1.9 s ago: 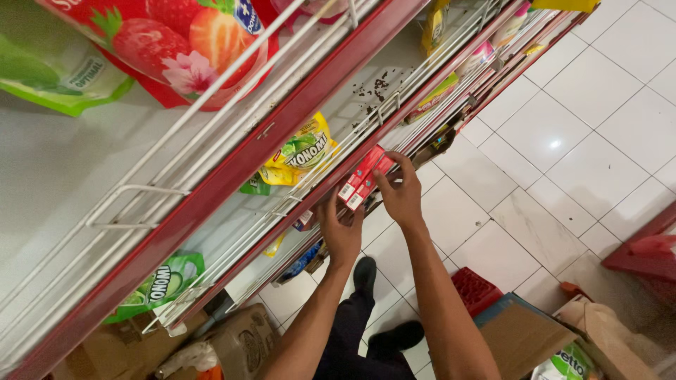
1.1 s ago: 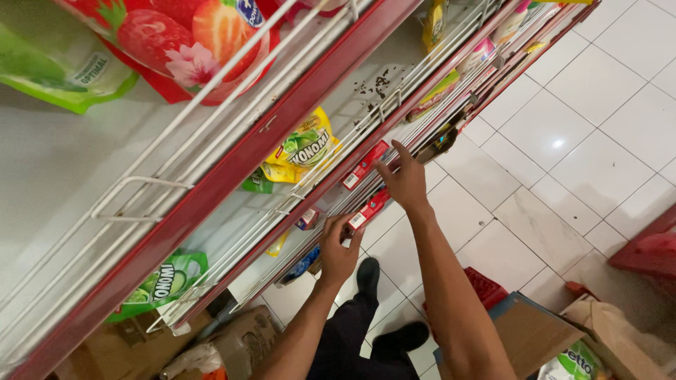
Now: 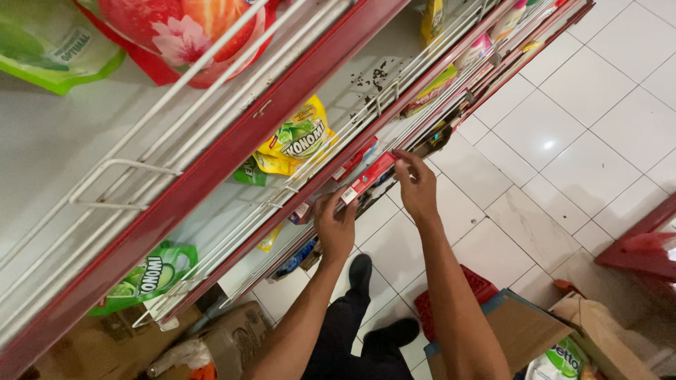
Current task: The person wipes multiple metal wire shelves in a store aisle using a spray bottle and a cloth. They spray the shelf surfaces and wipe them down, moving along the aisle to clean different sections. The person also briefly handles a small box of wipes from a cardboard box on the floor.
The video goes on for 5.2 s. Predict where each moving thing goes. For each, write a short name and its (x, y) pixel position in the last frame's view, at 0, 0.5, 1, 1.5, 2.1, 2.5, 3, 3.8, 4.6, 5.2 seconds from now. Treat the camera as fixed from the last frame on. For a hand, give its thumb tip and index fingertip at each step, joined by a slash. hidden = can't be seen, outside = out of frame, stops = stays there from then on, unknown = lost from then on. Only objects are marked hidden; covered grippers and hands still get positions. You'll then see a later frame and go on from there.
red toothpaste box: (368, 177) (361, 164) (350, 161) (367, 165) stops
left hand: (355, 201)/(345, 187) (347, 195)/(334, 178) (356, 203)/(338, 181) (373, 216)/(352, 188) outside outside outside outside/(609, 367) outside outside
right hand: (396, 162)/(395, 152) (374, 161)/(387, 147) (365, 155)/(380, 147) (383, 174)/(388, 164) outside outside outside outside outside outside

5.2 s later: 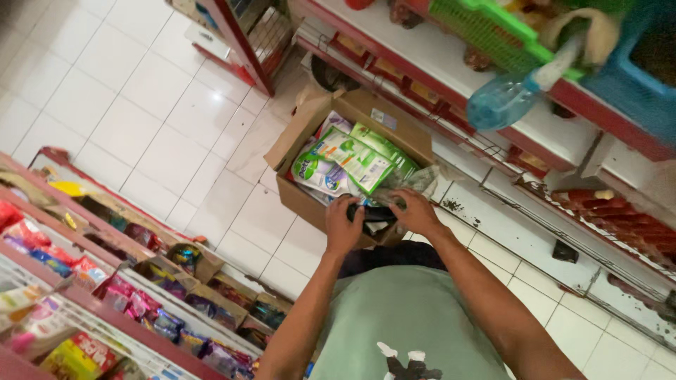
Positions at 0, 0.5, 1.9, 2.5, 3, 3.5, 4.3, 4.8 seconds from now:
black handheld barcode scanner: (372, 213) (355, 241) (355, 241) (355, 241) hidden hidden hidden hidden
blue spray bottle: (509, 98) (552, 143) outside outside outside outside outside outside
beige cleaning cloth: (587, 32) (587, 32) (404, 356) outside outside outside outside outside
left hand: (360, 209)/(356, 200) (469, 166)/(461, 134) (407, 363)/(378, 348) outside outside outside outside outside
right hand: (390, 205)/(391, 195) (509, 149)/(526, 138) outside/(405, 354) outside outside outside outside outside

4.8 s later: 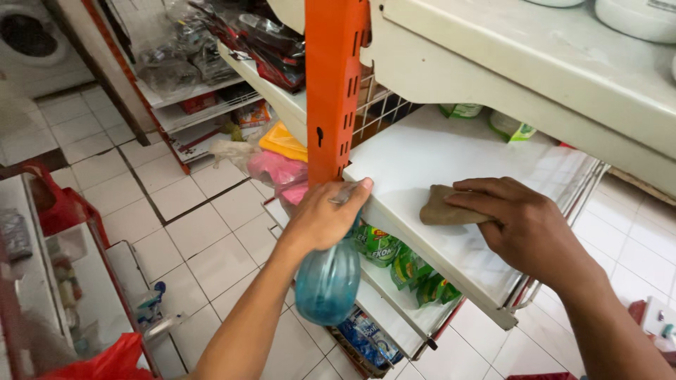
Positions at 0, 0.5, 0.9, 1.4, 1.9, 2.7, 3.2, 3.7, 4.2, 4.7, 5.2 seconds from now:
blue spray bottle: (328, 274) (337, 296) (351, 307) (372, 296) (348, 257) (347, 251) (352, 270) (362, 257) (374, 259) (377, 267) (391, 276)
beige cleaning cloth: (449, 207) (474, 182) (495, 186) (470, 175) (368, 173) (356, 149) (403, 129) (378, 145) (385, 172) (396, 155) (463, 129)
left hand: (370, 181)/(363, 199) (394, 209)/(387, 226) (427, 228)/(415, 228) (419, 249)/(412, 245) (342, 219)/(341, 212) (351, 211)/(345, 203) (391, 241)/(383, 225) (383, 246)/(376, 234) (401, 246)/(392, 232) (402, 243)/(405, 229) (428, 249)/(429, 240)
right hand: (483, 220)/(451, 197) (502, 191)/(477, 168) (521, 196)/(501, 171) (488, 191)/(476, 167) (400, 195)/(357, 181) (388, 159)/(340, 154) (427, 141)/(385, 129) (412, 149)/(374, 138) (433, 203)/(389, 195) (429, 196)/(391, 184) (461, 160)/(439, 142)

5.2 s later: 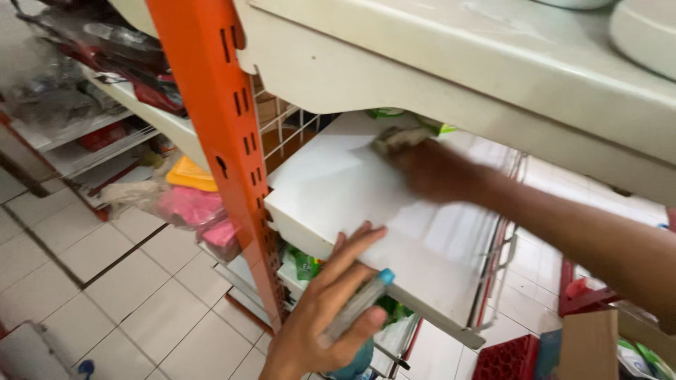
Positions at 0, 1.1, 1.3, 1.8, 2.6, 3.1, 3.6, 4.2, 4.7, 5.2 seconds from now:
blue spray bottle: (351, 343) (399, 342) (401, 343) (394, 340) (316, 339) (357, 306) (396, 350) (302, 375) outside (312, 377)
beige cleaning cloth: (401, 142) (442, 183) (457, 154) (407, 239) (374, 241) (392, 161) (471, 188) (334, 266) (378, 298) (324, 259)
left hand: (386, 308)/(387, 282) (441, 331)/(428, 315) (439, 337)/(432, 313) (387, 338)/(397, 306) (336, 315)/(339, 286) (387, 285)/(380, 266) (420, 341)/(414, 322) (277, 330)/(286, 289) (334, 353)/(334, 296) (278, 321)/(286, 267)
right hand: (405, 176)/(380, 159) (482, 208)/(462, 210) (486, 173)/(471, 170) (448, 303)/(401, 261) (400, 282)/(355, 271) (414, 192)/(391, 180) (486, 237)/(482, 234) (335, 314)/(320, 275) (363, 342)/(353, 307) (314, 311)/(308, 276)

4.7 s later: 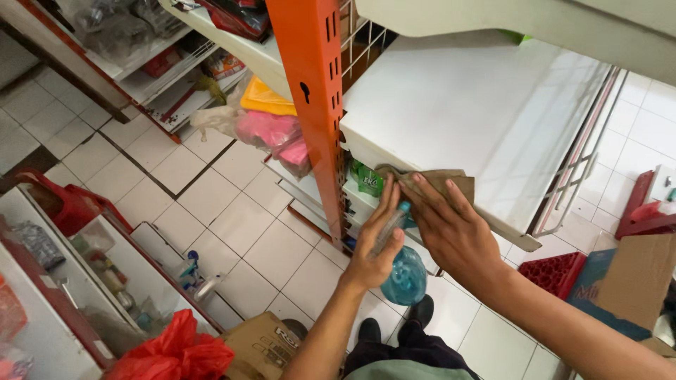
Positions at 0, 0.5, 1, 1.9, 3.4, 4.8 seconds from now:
blue spray bottle: (400, 267) (380, 244) (431, 268) (390, 223) (564, 302) (662, 294)
beige cleaning cloth: (435, 187) (384, 153) (451, 180) (394, 139) (607, 207) (558, 183)
left hand: (399, 226)/(394, 185) (351, 198)/(352, 159) (429, 237)/(424, 188) (358, 190)/(356, 155) (555, 299)/(528, 250) (658, 271)/(614, 245)
right hand: (421, 224)/(411, 196) (377, 199)/(369, 170) (452, 218)/(428, 191) (386, 168)/(365, 143) (638, 205)/(628, 200) (559, 207)/(558, 203)

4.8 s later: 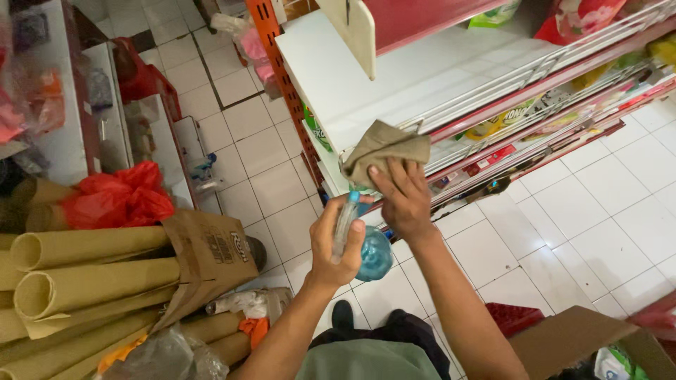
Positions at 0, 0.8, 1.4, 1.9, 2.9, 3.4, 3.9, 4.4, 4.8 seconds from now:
blue spray bottle: (367, 247) (431, 243) (389, 226) (363, 233) (439, 183) (464, 164) (414, 195) (428, 187) (481, 164)
beige cleaning cloth: (384, 153) (467, 110) (444, 102) (434, 110) (513, 74) (527, 68) (439, 116) (429, 138) (533, 72)
left hand: (359, 219)/(362, 199) (419, 204)/(411, 196) (367, 209)/(354, 178) (350, 214)/(348, 188) (457, 171)/(437, 153) (482, 156)/(460, 140) (409, 194)/(383, 171) (435, 186)/(417, 169) (501, 153)/(482, 135)
right hand: (386, 180)/(370, 166) (456, 150)/(460, 122) (417, 153)/(418, 126) (415, 149)/(424, 127) (489, 109)/(498, 80) (510, 100)/(519, 75) (429, 151)/(428, 126) (441, 151)/(426, 142) (503, 112)/(518, 82)

